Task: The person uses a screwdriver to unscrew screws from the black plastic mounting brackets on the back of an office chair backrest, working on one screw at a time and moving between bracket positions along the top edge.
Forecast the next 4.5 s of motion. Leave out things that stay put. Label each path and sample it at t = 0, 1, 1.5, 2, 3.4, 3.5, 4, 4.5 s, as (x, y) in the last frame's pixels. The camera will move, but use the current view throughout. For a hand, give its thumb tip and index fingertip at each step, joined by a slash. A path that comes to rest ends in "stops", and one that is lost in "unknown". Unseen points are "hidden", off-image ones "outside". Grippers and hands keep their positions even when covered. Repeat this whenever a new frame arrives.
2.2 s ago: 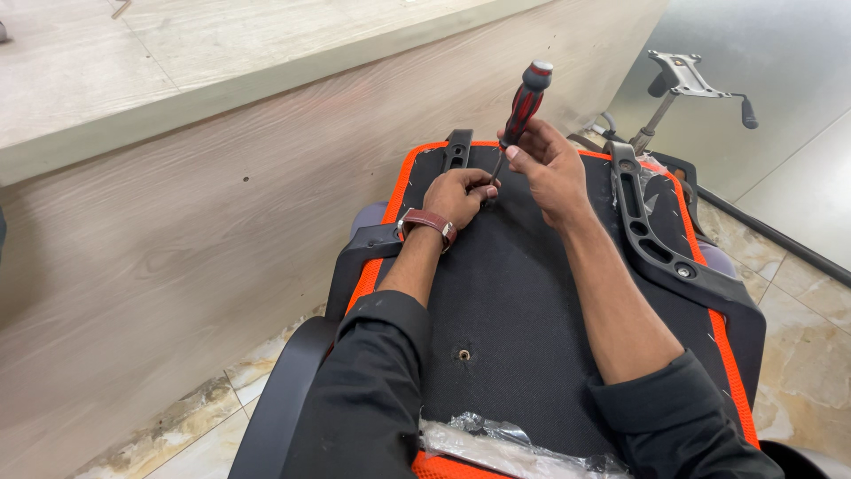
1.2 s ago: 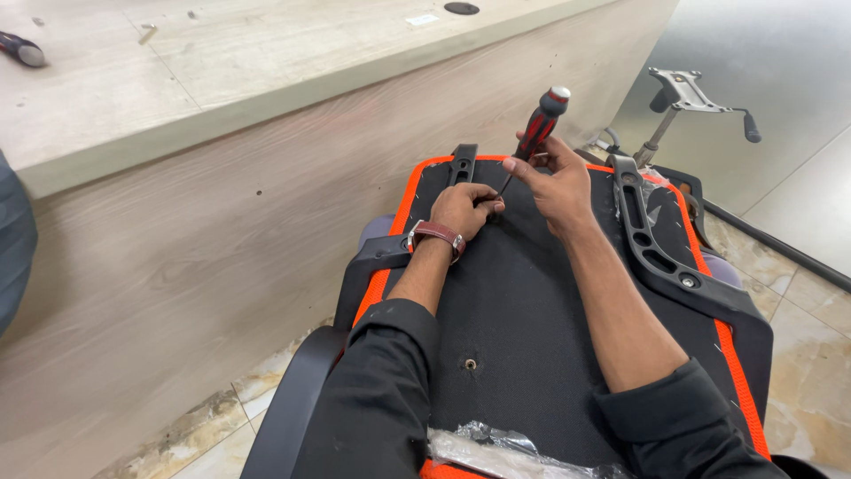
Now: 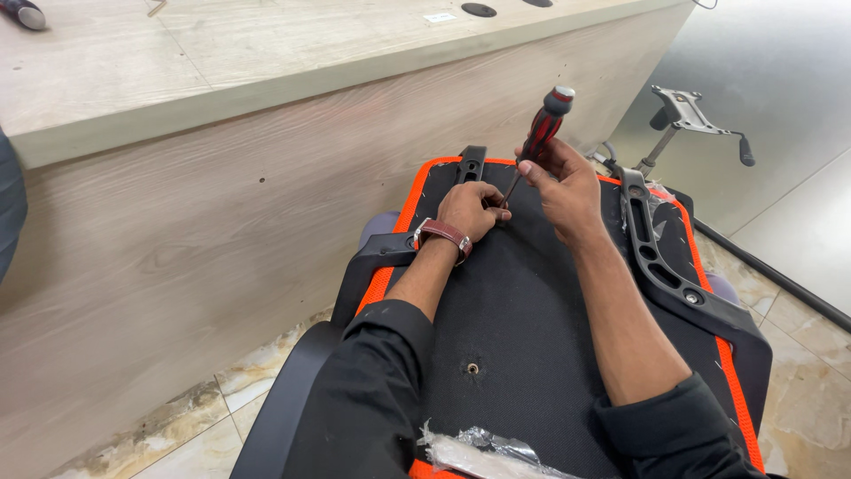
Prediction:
right hand: (523, 166)/(529, 137) (516, 168)/(530, 137) (520, 168)/(532, 134) (518, 167)/(528, 136) (527, 161)/(525, 138) (520, 162)/(531, 139) (509, 171)/(524, 141) (511, 176)/(520, 152)

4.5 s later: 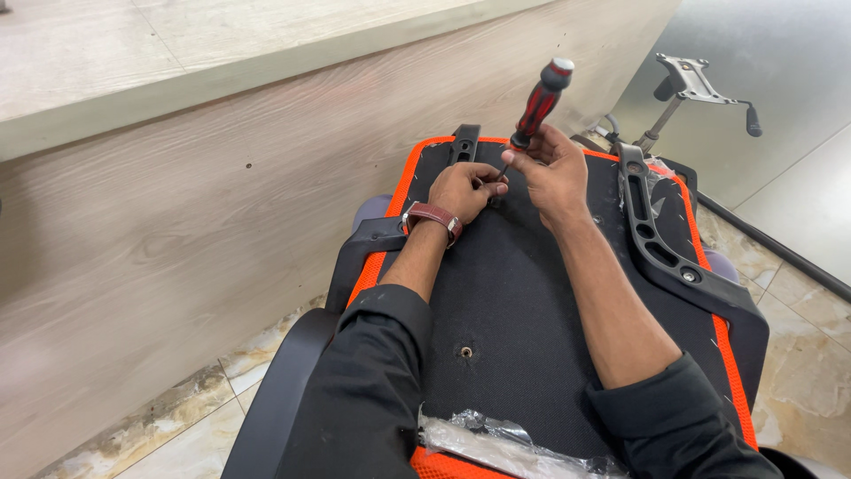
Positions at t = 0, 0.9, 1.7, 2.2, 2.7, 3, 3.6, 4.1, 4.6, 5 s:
red and black screwdriver: (536, 110) (540, 111) (513, 98) (540, 108) (552, 118) (551, 115) (556, 111) (557, 116) (546, 118) (549, 117)
right hand: (506, 155)/(516, 131) (497, 165)/(510, 132) (493, 167)/(503, 151) (508, 162)/(513, 145) (510, 163)/(521, 140) (510, 163)/(517, 136) (511, 164)/(520, 134) (507, 160)/(517, 140) stops

